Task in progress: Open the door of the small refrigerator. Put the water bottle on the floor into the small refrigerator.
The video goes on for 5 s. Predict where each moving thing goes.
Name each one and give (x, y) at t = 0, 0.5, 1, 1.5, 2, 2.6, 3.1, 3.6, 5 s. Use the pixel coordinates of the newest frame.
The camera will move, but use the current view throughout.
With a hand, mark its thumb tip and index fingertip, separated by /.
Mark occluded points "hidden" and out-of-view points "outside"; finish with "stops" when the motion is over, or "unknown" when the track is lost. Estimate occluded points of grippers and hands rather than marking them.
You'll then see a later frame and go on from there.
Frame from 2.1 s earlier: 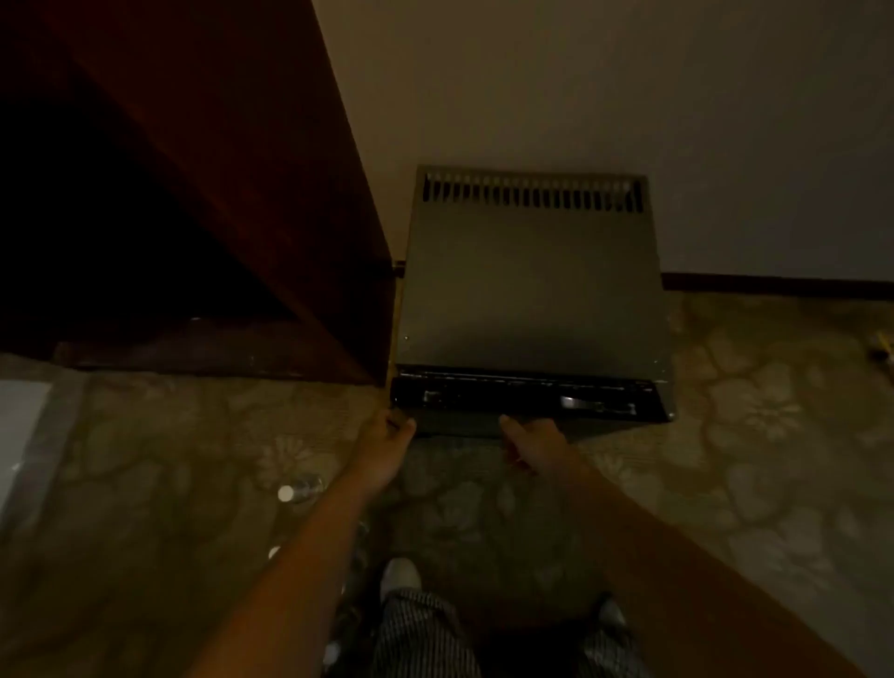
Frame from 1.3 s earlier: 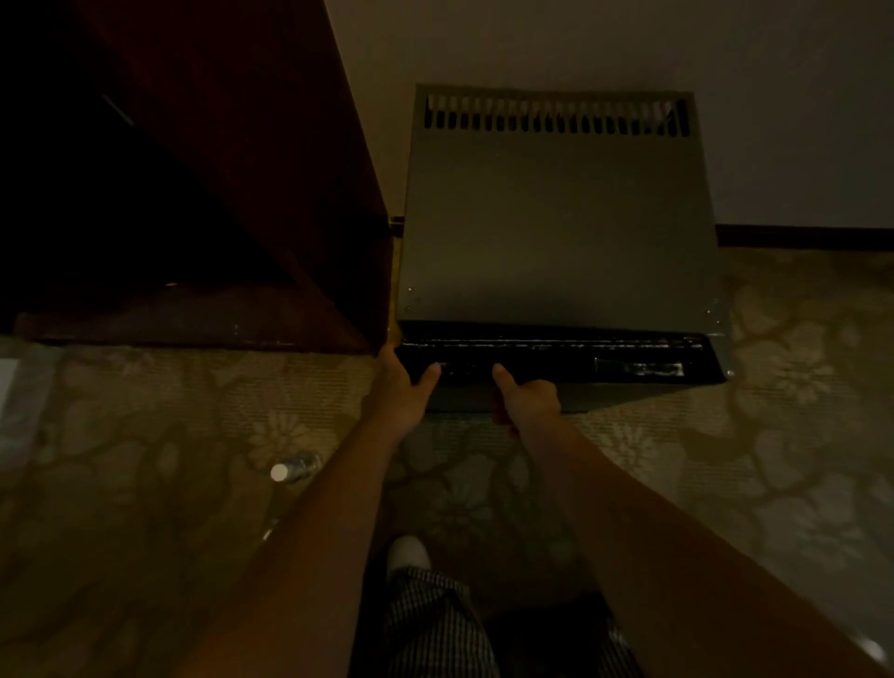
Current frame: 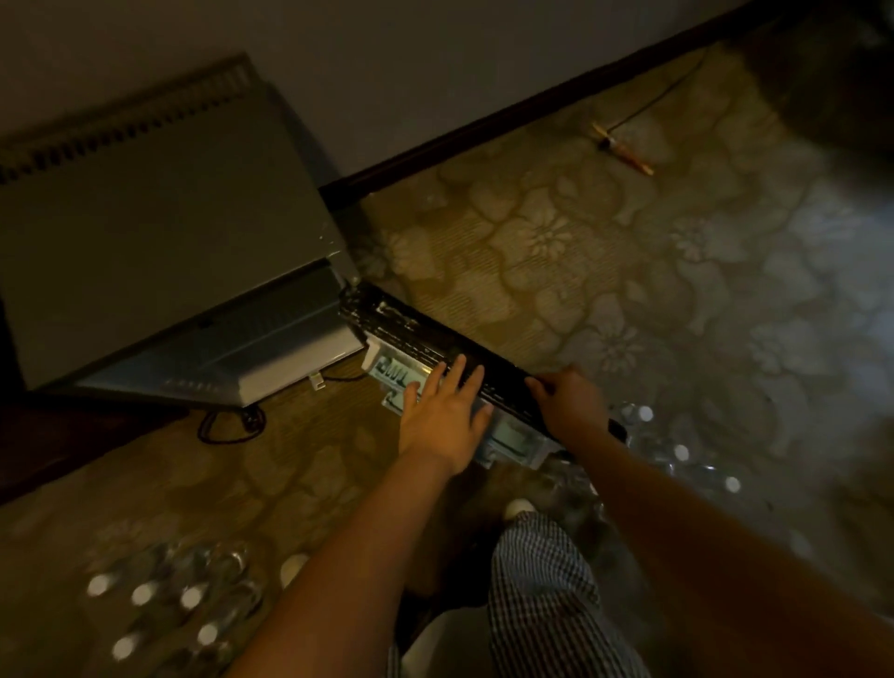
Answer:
black mini fridge door: (475, 389) (517, 366) (430, 324) stops
clear water bottle with white cap: (228, 615) (228, 615) (228, 615) (228, 615) (228, 615) (228, 615) (220, 622) (169, 671) (195, 448)
left hand: (492, 399)/(480, 359) (399, 359)/(406, 358) (249, 382)/(250, 389) (213, 406)/(210, 405) (100, 567)/(90, 553) outside/(155, 676) (222, 646)/(213, 624) (181, 673)/(154, 652) (218, 454)/(193, 427)
right hand: (531, 377)/(539, 395) (434, 318)/(436, 313) (258, 350)/(264, 351) (226, 378)/(240, 377) (117, 524)/(131, 509) (153, 659)/(144, 652) (212, 638)/(216, 620) outside/(121, 676) (157, 481)/(135, 432)

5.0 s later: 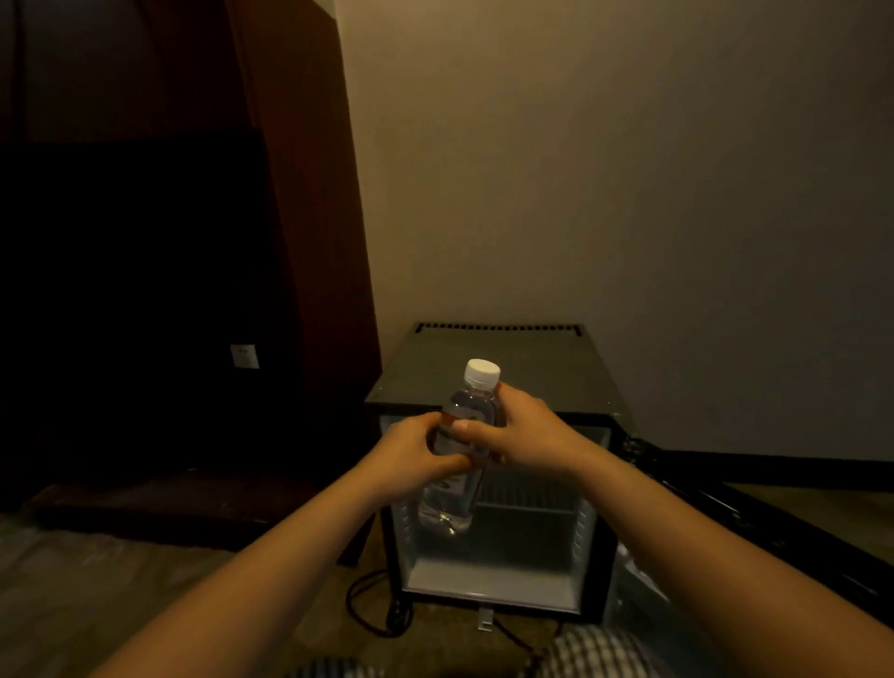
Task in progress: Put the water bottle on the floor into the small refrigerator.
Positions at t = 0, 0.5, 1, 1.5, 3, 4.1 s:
clear water bottle with white cap: (461, 450) (466, 513) (448, 553) (444, 547) (442, 506) hidden
left hand: (478, 459)/(475, 429) (452, 519)/(452, 516) (438, 564)/(441, 543) (435, 570)/(428, 545) (440, 547)/(437, 549) (202, 592)/(204, 596)
right hand: (449, 421)/(455, 391) (450, 496)/(457, 468) (436, 549)/(440, 520) (434, 550)/(442, 523) (454, 538)/(457, 536) (245, 566)/(249, 549)

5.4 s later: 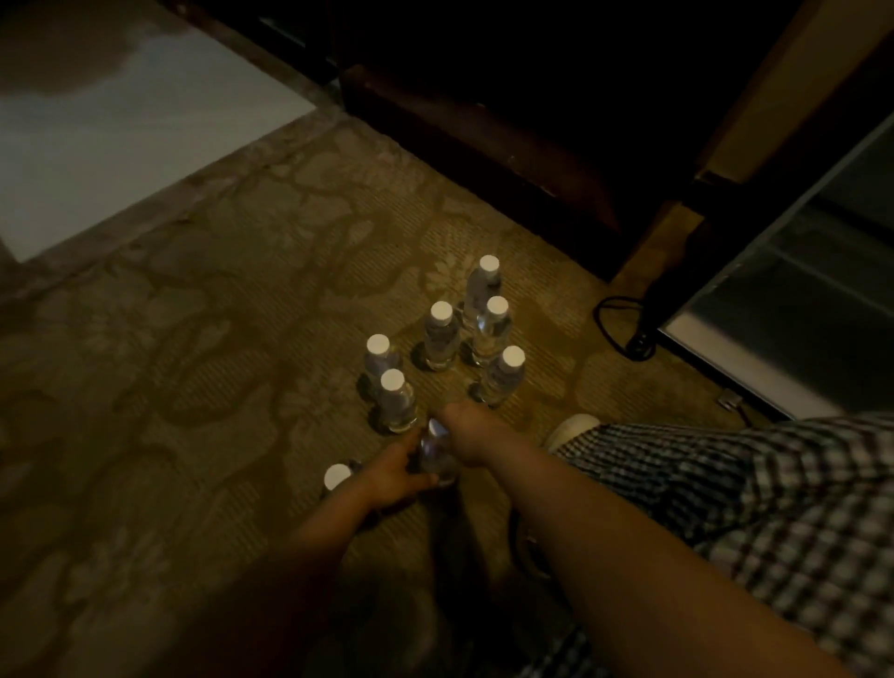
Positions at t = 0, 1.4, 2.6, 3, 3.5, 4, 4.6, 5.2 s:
clear water bottle with white cap: (437, 450) outside (803, 307) (795, 295) (800, 293) (804, 267) (810, 261) (810, 261)
left hand: (436, 479)/(436, 428) outside (783, 320)/(773, 301) (763, 297)/(761, 289) (757, 308)/(763, 305) (751, 298)/(748, 284) (742, 317)/(740, 331) (783, 211)/(753, 216)
right hand: (430, 442)/(433, 432) outside (764, 328)/(775, 306) (764, 320)/(774, 295) (750, 328)/(755, 313) (745, 315)/(762, 288) (753, 336)/(747, 331) (815, 240)/(797, 226)

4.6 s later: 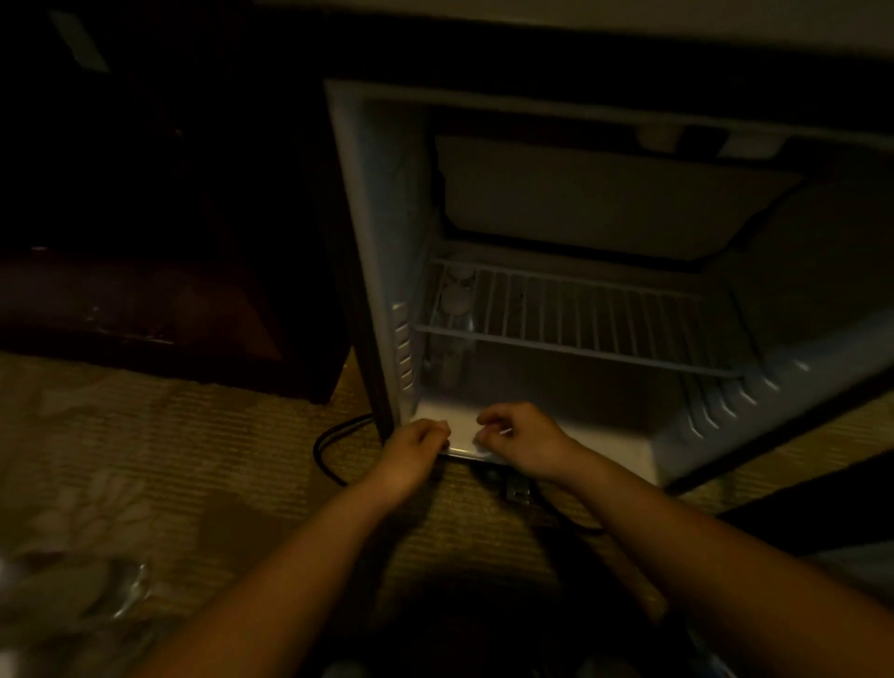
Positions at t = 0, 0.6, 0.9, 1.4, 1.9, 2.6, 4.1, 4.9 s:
clear water bottle with white cap: hidden outside outside outside outside outside (672, 440) (502, 404)
left hand: (447, 418)/(459, 430) outside/(65, 502) unknown
right hand: (472, 434)/(471, 418) (107, 612)/(164, 493) unknown

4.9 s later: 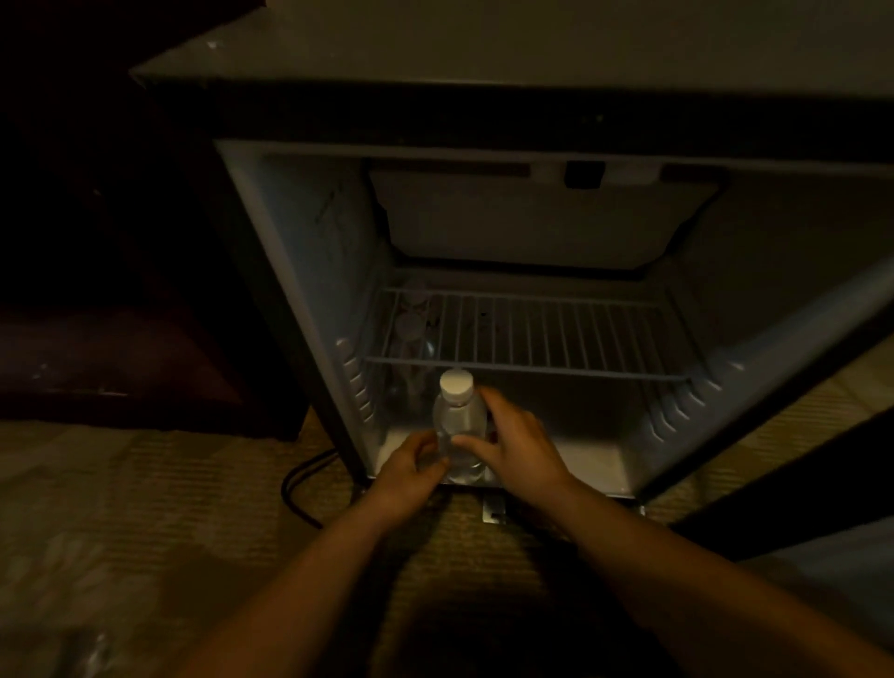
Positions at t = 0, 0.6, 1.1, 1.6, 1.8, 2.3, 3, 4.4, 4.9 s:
clear water bottle with white cap: (460, 426) (462, 394) (467, 348) (470, 337) (466, 329) stops
left hand: (449, 456)/(447, 432) (447, 461)/(445, 419) (456, 427)/(455, 401) (456, 411)/(451, 400) (456, 423)/(464, 411) (385, 460)/(393, 457) unknown
right hand: (449, 435)/(457, 382) (464, 454)/(459, 415) (478, 425)/(473, 399) (486, 405)/(490, 400) (482, 422)/(482, 400) (452, 449)/(442, 434) unknown

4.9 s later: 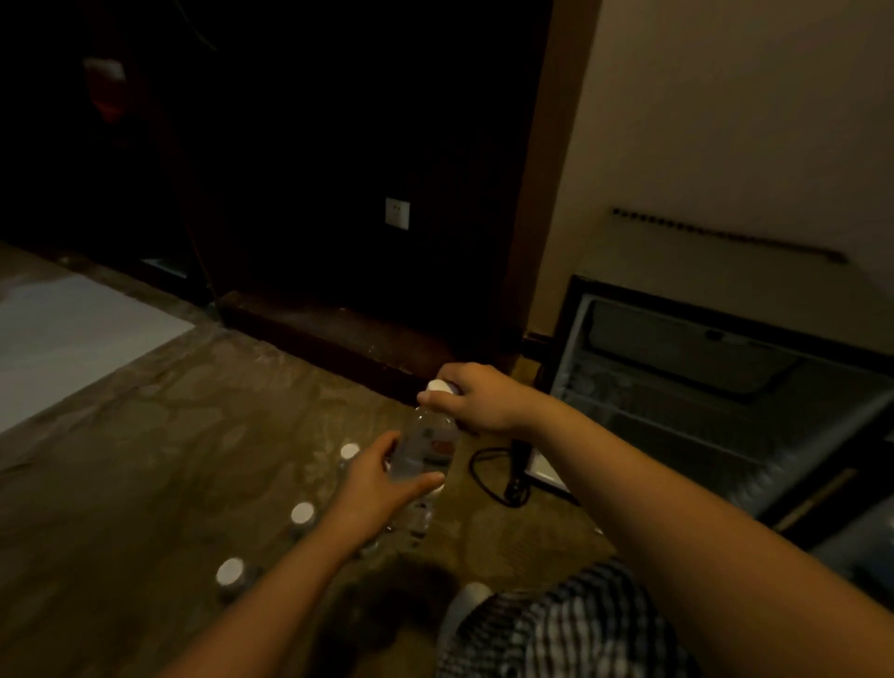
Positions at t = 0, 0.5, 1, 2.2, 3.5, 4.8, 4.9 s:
clear water bottle with white cap: (423, 456) (599, 368) (707, 399) (615, 440) (618, 413) hidden hidden
left hand: (439, 473)/(425, 444) (616, 381)/(602, 345) (724, 412)/(710, 382) (593, 437)/(600, 442) (590, 456)/(595, 466) (231, 622)/(232, 607) outside/(209, 646)
right hand: (413, 393)/(432, 400) (618, 332)/(605, 305) (726, 376)/(722, 346) (608, 443)/(614, 425) (614, 460)/(604, 461) (299, 577)/(298, 551) (262, 627)/(261, 602)

